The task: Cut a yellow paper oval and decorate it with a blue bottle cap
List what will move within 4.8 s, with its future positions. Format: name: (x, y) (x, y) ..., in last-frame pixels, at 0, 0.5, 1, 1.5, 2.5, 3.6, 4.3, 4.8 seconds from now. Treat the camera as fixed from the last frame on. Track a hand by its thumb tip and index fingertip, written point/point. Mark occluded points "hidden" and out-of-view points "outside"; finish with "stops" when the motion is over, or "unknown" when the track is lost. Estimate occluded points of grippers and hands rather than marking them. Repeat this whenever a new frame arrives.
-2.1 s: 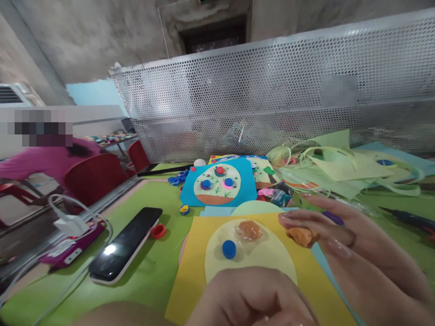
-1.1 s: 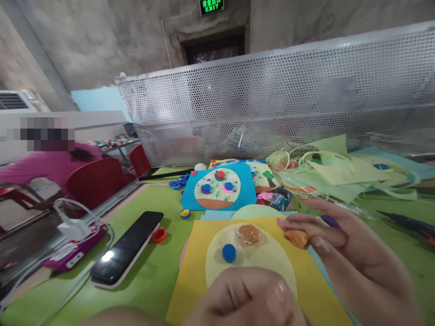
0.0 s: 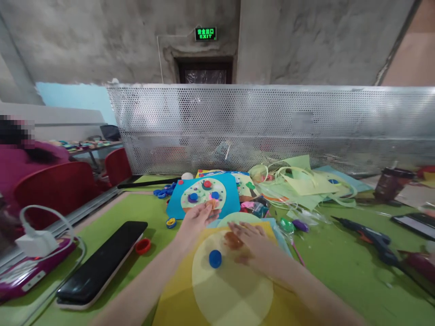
orange clay piece: (213, 204) (215, 222) (218, 220) (220, 213) (223, 221) (226, 223) (239, 233) hidden
orange clay in clear plastic wrapper: (233, 240) (250, 218) (254, 220) (249, 241) (247, 244) (275, 220) (280, 220) (280, 220)
left hand: (223, 202)/(226, 201) (227, 211)/(229, 211) (233, 217)/(234, 218) (243, 228)/(236, 218) (247, 235)/(234, 230) (233, 216)/(236, 220) (237, 221)/(257, 225) (229, 222)/(261, 220)
right hand: (246, 258)/(237, 226) (256, 213)/(252, 213) (257, 214)/(256, 219) (249, 230)/(249, 233) (249, 229)/(250, 241) (279, 205)/(280, 201) (260, 207)/(258, 183) (248, 208)/(252, 179)

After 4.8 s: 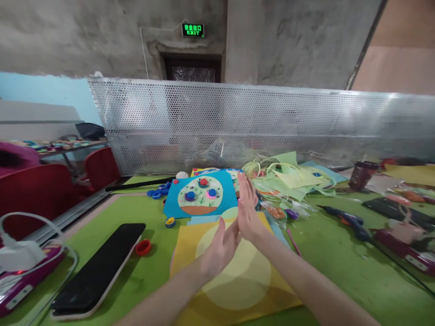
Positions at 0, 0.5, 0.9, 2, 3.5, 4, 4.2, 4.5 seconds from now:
orange clay piece: hidden hidden hidden hidden hidden (256, 237) (252, 234) (241, 226)
left hand: (234, 215)/(263, 212) (229, 219)/(261, 211) (241, 242)/(252, 211) outside/(281, 240) (284, 311)/(271, 230) (286, 306)/(286, 252) (287, 313)/(272, 237) (253, 233)/(256, 220)
right hand: (252, 201)/(252, 174) (270, 195)/(267, 175) (255, 195)/(249, 191) (281, 196)/(250, 196) (261, 204)/(242, 204) (271, 197)/(246, 199) (263, 197)/(236, 204) (273, 195)/(248, 195)

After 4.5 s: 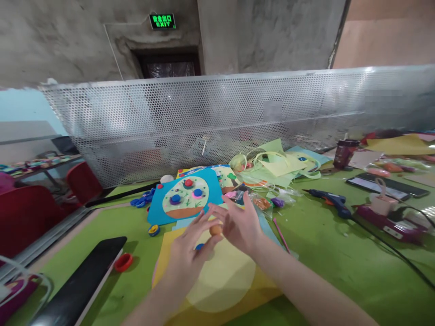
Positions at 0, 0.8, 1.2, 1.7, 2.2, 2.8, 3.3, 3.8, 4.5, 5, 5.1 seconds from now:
orange clay piece: (215, 230) (215, 247) (217, 252) (218, 258) hidden hidden hidden (212, 238) (206, 218) stops
left hand: (228, 235)/(232, 221) (213, 246)/(212, 212) (232, 240)/(229, 224) unknown

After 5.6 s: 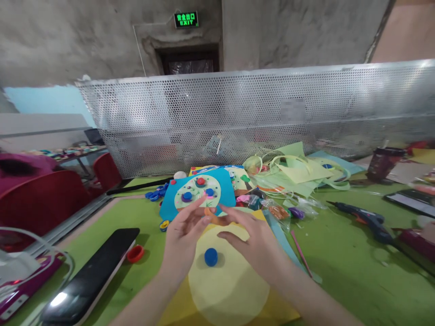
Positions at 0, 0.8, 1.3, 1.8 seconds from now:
orange clay piece: (215, 217) (217, 219) (209, 227) (206, 238)
left hand: (219, 214)/(215, 200) (223, 215)/(225, 206) (223, 213)/(223, 208) (219, 225)/(220, 223)
right hand: (231, 232)/(226, 209) (235, 228)/(239, 238) (221, 271)/(222, 248) (219, 260)/(224, 248)

